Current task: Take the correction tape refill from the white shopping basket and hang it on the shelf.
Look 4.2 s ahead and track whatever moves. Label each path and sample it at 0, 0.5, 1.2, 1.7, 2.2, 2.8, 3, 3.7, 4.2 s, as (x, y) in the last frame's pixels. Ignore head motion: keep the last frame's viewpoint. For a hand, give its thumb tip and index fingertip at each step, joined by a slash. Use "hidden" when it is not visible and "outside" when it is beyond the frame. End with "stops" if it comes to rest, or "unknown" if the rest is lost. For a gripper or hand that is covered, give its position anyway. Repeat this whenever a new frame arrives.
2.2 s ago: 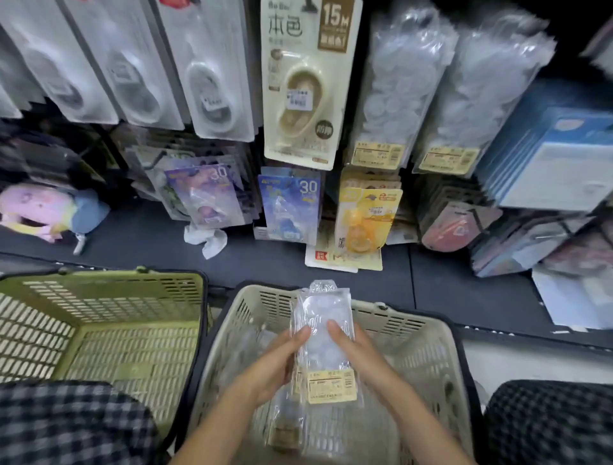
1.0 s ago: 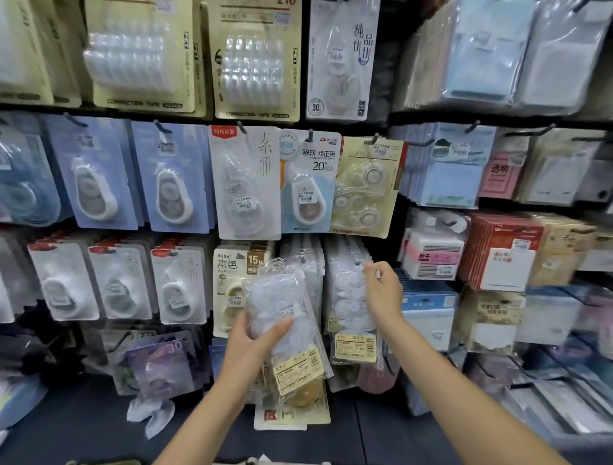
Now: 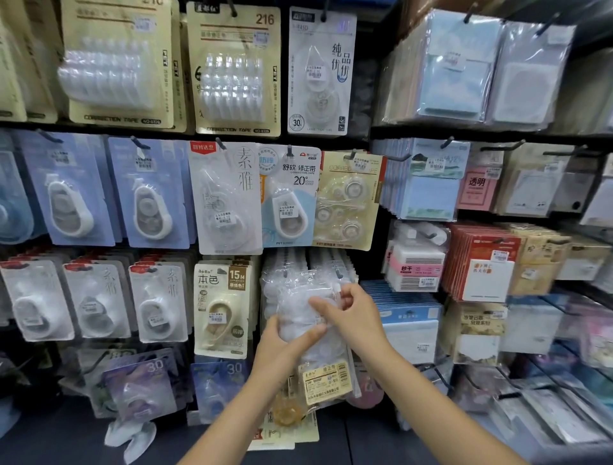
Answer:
clear refill pack with yellow label: (318, 340) (337, 334) (337, 314) (334, 292) (334, 292) hidden hidden hidden hidden
clear refill pack with yellow label: hidden (283, 334) (279, 333) (291, 338) (313, 357) (335, 315) (332, 311) (336, 285) hidden
clear refill pack with yellow label: hidden hidden hidden hidden hidden (274, 348) (280, 347) (316, 359) (336, 324)
left hand: (329, 327)/(297, 309) (286, 320)/(263, 306) (282, 318)/(260, 306) (296, 322)/(281, 314) (304, 327)/(296, 346) (265, 320)/(258, 339) (271, 319)/(268, 331) (303, 317)/(301, 332) (263, 314)/(264, 336)
right hand: (309, 300)/(330, 298) (351, 280)/(352, 292) (349, 277)/(350, 285) (346, 263)/(350, 261) (335, 300)/(334, 307) (349, 273)/(349, 281) (346, 267)/(346, 274) (337, 303)/(334, 311) (348, 274)/(348, 287)

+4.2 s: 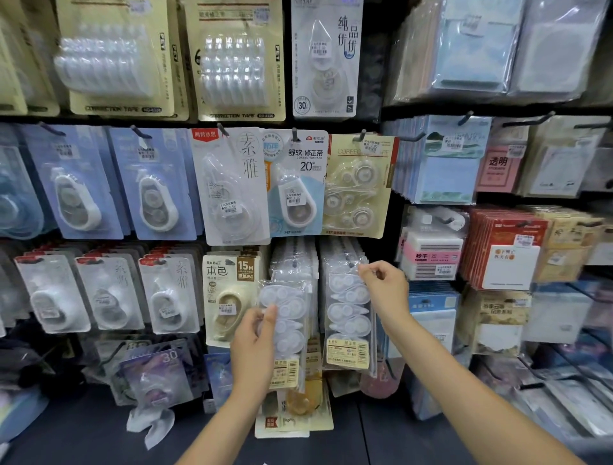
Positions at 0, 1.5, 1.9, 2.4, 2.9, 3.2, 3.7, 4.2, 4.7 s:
clear refill pack with yellow label: (285, 331) (349, 314) (346, 311) (343, 290) (355, 292) stops
left hand: (272, 305)/(274, 327) (316, 318)/(305, 290) (317, 321)/(307, 292) (302, 340)/(299, 316) outside outside outside outside outside
right hand: (360, 263)/(359, 276) (360, 265)/(362, 276) (360, 265)/(362, 276) (360, 264)/(362, 269) outside outside outside outside outside

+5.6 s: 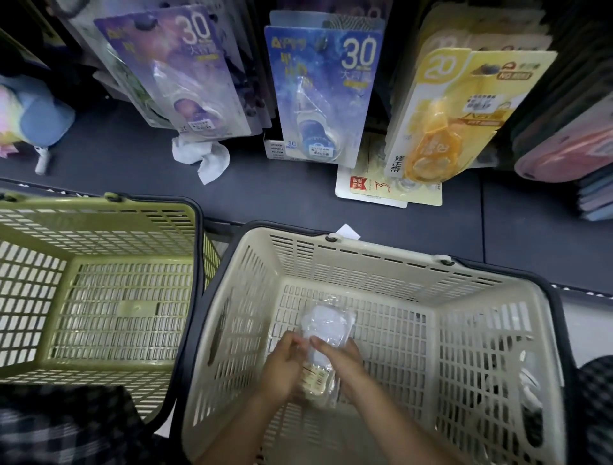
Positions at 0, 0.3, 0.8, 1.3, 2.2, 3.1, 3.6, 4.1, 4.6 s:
clear refill pack with yellow label: (324, 347) (338, 337) (582, 186) hidden outside hidden hidden hidden hidden
left hand: (303, 345)/(309, 346) (333, 324)/(303, 316) (608, 163)/(475, 128) unknown
right hand: (307, 341)/(316, 332) (331, 329)/(340, 311) outside unknown

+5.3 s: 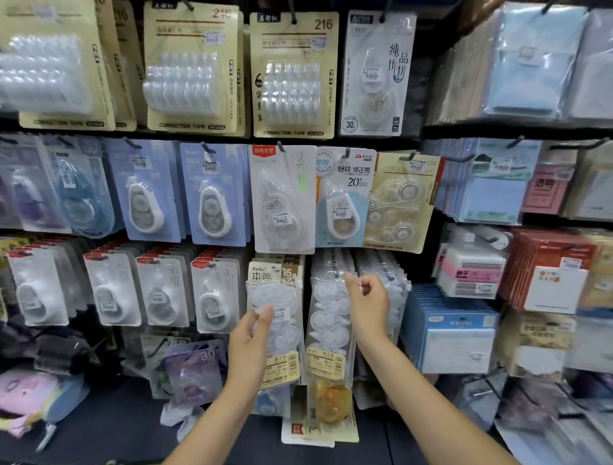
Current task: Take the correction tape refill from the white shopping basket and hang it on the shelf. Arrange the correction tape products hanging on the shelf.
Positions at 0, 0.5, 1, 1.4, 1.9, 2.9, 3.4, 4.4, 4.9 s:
clear refill pack with yellow label: (329, 324) (333, 298) stops
clear refill pack with yellow label: (278, 333) (312, 328) (376, 338) (390, 323) (386, 318) (382, 313) stops
cream 15M correction tape pack: (273, 275) (273, 275) (273, 275) (273, 275) (273, 275) (273, 275) (273, 275) (246, 297) (261, 303)
left hand: (269, 304)/(269, 329) (309, 302)/(311, 323) (364, 317)/(359, 313) (356, 328)/(349, 298) (361, 329)/(353, 295) (367, 343)/(364, 312) (305, 315)/(289, 283) (274, 321)/(246, 275) (277, 319)/(241, 272)
right hand: (348, 273)/(354, 288) (360, 269)/(356, 270) (394, 286)/(391, 294) (405, 276)/(404, 288) (402, 277)/(401, 289) (374, 278)/(364, 269) (318, 293)/(321, 252) (257, 287)/(268, 258) (258, 286)/(268, 250)

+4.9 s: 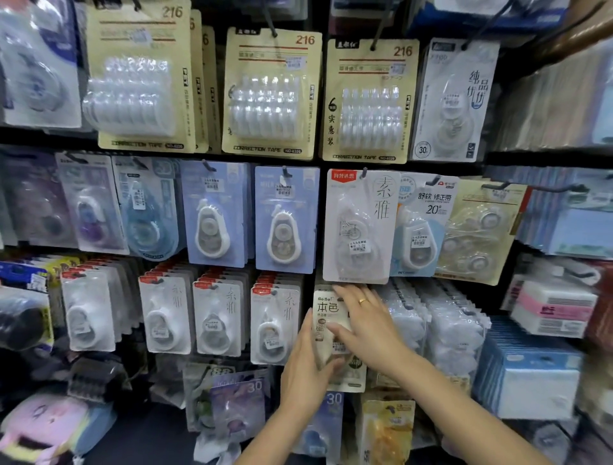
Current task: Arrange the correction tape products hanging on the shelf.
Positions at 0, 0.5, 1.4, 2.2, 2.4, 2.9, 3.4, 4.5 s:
white correction tape pack with red tab: (218, 318) (218, 318) (218, 318) (218, 318) (218, 318) (218, 318) (215, 318) (195, 320)
left hand: (347, 353)/(307, 301) (346, 383)/(334, 328) (270, 338)/(247, 301) (282, 326)/(260, 292) (276, 333)/(248, 295) (255, 364)/(247, 319) (198, 346)/(179, 312) (183, 337)/(174, 315)
right hand: (327, 316)/(334, 278) (388, 378)/(386, 339) (252, 309)/(265, 270) (247, 304)/(258, 267) (249, 303)/(254, 267) (255, 340)/(292, 305) (194, 299)/(217, 265) (187, 306)/(200, 273)

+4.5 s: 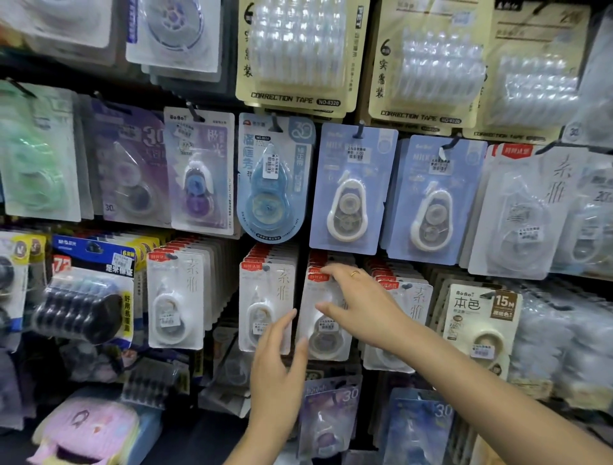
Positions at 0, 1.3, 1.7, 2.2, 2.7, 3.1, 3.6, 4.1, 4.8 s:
left hand: (309, 335)/(300, 307) (268, 334)/(232, 296) (274, 333)/(236, 298) (251, 313)/(235, 288) (254, 310)/(243, 290) (206, 299)/(198, 282) (200, 329)/(159, 283) (182, 329)/(153, 284) (184, 327)/(159, 287)
right hand: (313, 298)/(317, 260) (247, 295)/(255, 245) (253, 285)/(272, 233) (255, 316)/(299, 286) (260, 297)/(286, 279) (231, 325)/(258, 288) (149, 252)/(176, 233) (156, 261)/(174, 238) (177, 312)/(209, 296)

